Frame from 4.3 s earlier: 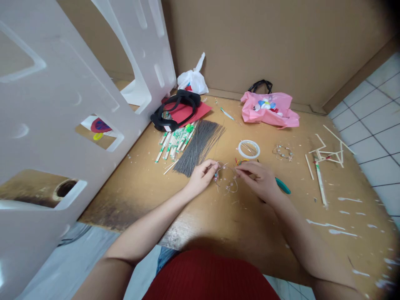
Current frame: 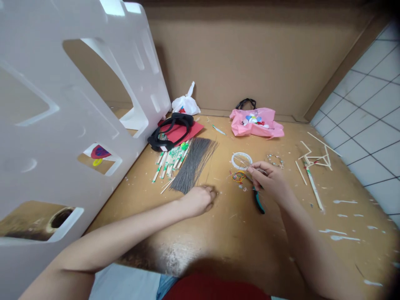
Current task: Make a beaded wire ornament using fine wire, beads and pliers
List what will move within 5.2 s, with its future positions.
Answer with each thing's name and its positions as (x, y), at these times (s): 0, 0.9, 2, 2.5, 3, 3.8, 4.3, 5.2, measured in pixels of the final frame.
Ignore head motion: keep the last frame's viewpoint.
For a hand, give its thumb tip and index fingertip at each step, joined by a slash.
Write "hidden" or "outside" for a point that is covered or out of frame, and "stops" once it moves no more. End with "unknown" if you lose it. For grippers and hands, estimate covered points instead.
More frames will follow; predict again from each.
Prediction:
fine wire strung with beads: (239, 180) (239, 184) (232, 199) (223, 193) (222, 191) (228, 185) (228, 187) (225, 190)
left hand: (211, 202)/(213, 200) (208, 204)/(210, 205) (220, 178)/(221, 175) (221, 179)/(220, 185) (226, 178)/(224, 179) (214, 178)/(212, 182) (216, 182)/(217, 183) (218, 183)/(221, 184)
right hand: (248, 168)/(249, 172) (249, 170)/(251, 174) (232, 183)/(231, 187) (228, 190)/(226, 193) (227, 190)/(221, 193) (236, 173)/(237, 179) (234, 175)/(237, 180) (230, 182)/(231, 185)

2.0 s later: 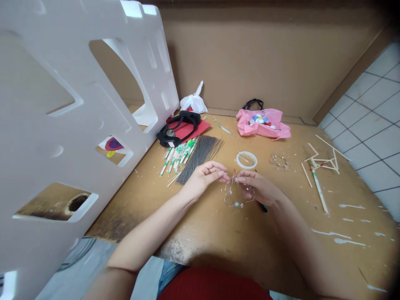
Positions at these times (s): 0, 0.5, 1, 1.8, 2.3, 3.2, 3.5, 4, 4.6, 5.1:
fine wire strung with beads: (237, 193) (228, 188) (227, 186) (233, 180) (233, 182) (230, 185) (229, 185) (228, 187) (224, 191) (223, 191)
left hand: (225, 173)/(226, 171) (227, 175)/(225, 180) (231, 174)/(230, 175) (220, 173)/(218, 177) (222, 177)/(222, 178) (223, 177)/(226, 179) (225, 180)/(227, 180) (224, 180)/(226, 181) (217, 171)/(220, 175) (218, 173)/(220, 177)
right hand: (237, 179)/(236, 182) (233, 185)/(231, 188) (232, 185)/(226, 187) (241, 169)/(242, 175) (239, 171)/(241, 176) (235, 178)/(236, 181) (235, 179)/(235, 182) (235, 181)/(233, 180) (230, 183)/(227, 184) (235, 186)/(231, 183)

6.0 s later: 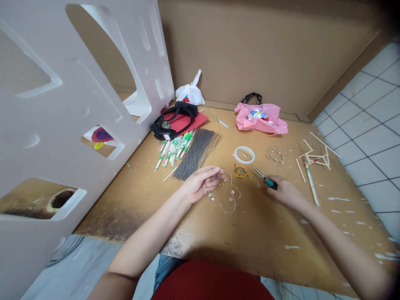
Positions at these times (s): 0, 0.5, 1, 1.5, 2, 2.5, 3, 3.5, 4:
fine wire strung with beads: (226, 193) (227, 201) (224, 205) (225, 203) (228, 192) (229, 188) (236, 203) stops
green-handled needle-nose pliers: (267, 181) (262, 195) (258, 200) (266, 197) (263, 194) (252, 196) (258, 196) stops
left hand: (220, 170)/(223, 175) (226, 177)/(227, 182) (228, 179)/(228, 183) (229, 178)/(228, 184) (221, 170)/(222, 176) (226, 177)/(228, 179) (230, 191)/(237, 192) (226, 186)/(231, 185) (228, 188)/(232, 188)
right hand: (270, 188)/(264, 183) (268, 200)/(255, 192) (263, 205)/(253, 195) (270, 203)/(260, 192) (262, 207)/(251, 196) (250, 209)/(235, 193) (260, 209)/(240, 197) (262, 210)/(243, 197) (261, 209)/(244, 195)

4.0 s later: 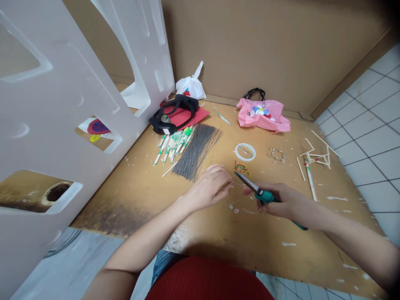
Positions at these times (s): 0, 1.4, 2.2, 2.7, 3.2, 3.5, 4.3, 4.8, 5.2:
fine wire strung with beads: (239, 201) (234, 196) (235, 197) (238, 198) (239, 197) (235, 196) (231, 191) (232, 199) (234, 194)
green-handled needle-nose pliers: (262, 194) (257, 196) (258, 196) (261, 196) (261, 196) (259, 197) (256, 200) (273, 198) (269, 197)
left hand: (229, 185)/(233, 185) (227, 183)/(226, 183) (225, 184)/(228, 185) (230, 182)/(232, 184) (229, 181)/(232, 183) (232, 180)/(229, 181) (229, 172)/(227, 175) stops
right hand: (262, 207)/(245, 193) (256, 209)/(242, 198) (258, 210)/(242, 199) (261, 208)/(243, 197) (260, 208)/(244, 196) (259, 209)/(244, 197) (257, 212)/(240, 197) (281, 207)/(266, 201) (267, 211)/(252, 197)

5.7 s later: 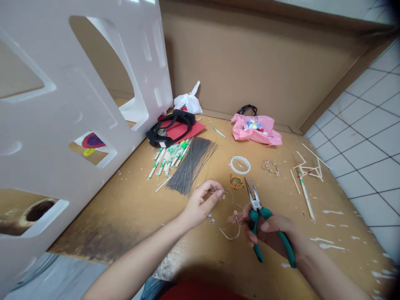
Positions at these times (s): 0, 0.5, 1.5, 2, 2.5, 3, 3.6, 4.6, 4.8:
fine wire strung with beads: (227, 216) (226, 217) (221, 213) (221, 227) stops
green-handled needle-nose pliers: (258, 210) (258, 214) (246, 211) (265, 221) (260, 224) (258, 222) (258, 224) (265, 227) (264, 227)
left hand: (223, 191)/(221, 194) (225, 194)/(223, 196) (218, 185)/(217, 190) (224, 192)/(223, 196) (229, 198)/(226, 199) (230, 201)/(227, 203) (230, 201)/(226, 203) (225, 195)/(224, 198) (225, 195)/(224, 198)
right hand: (264, 228)/(247, 216) (262, 238)/(246, 221) (251, 232)/(234, 216) (272, 235)/(255, 225) (270, 232)/(258, 224) (268, 226)/(261, 221) (269, 226)/(263, 225) (275, 237)/(267, 233) (275, 237)/(267, 234)

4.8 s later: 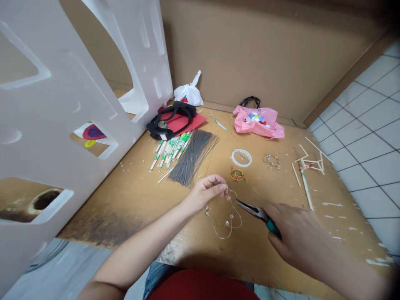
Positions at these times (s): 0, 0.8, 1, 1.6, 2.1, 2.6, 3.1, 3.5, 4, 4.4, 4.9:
fine wire strung with beads: (224, 214) (225, 214) (226, 215) (235, 200) (231, 199) (228, 199) (227, 201) (228, 199) (228, 201) stops
green-handled needle-nose pliers: (265, 217) (262, 214) (261, 216) (271, 209) (268, 208) (259, 212) (252, 206) (255, 204) stops
right hand: (276, 226)/(268, 224) (271, 222)/(266, 221) (271, 223)/(266, 223) (276, 217)/(275, 217) (273, 215)/(273, 215) (265, 220)/(261, 219) (258, 212)/(255, 212) (259, 210)/(257, 209) (258, 209)/(256, 208) (257, 207)/(255, 203) (257, 203)/(258, 203)

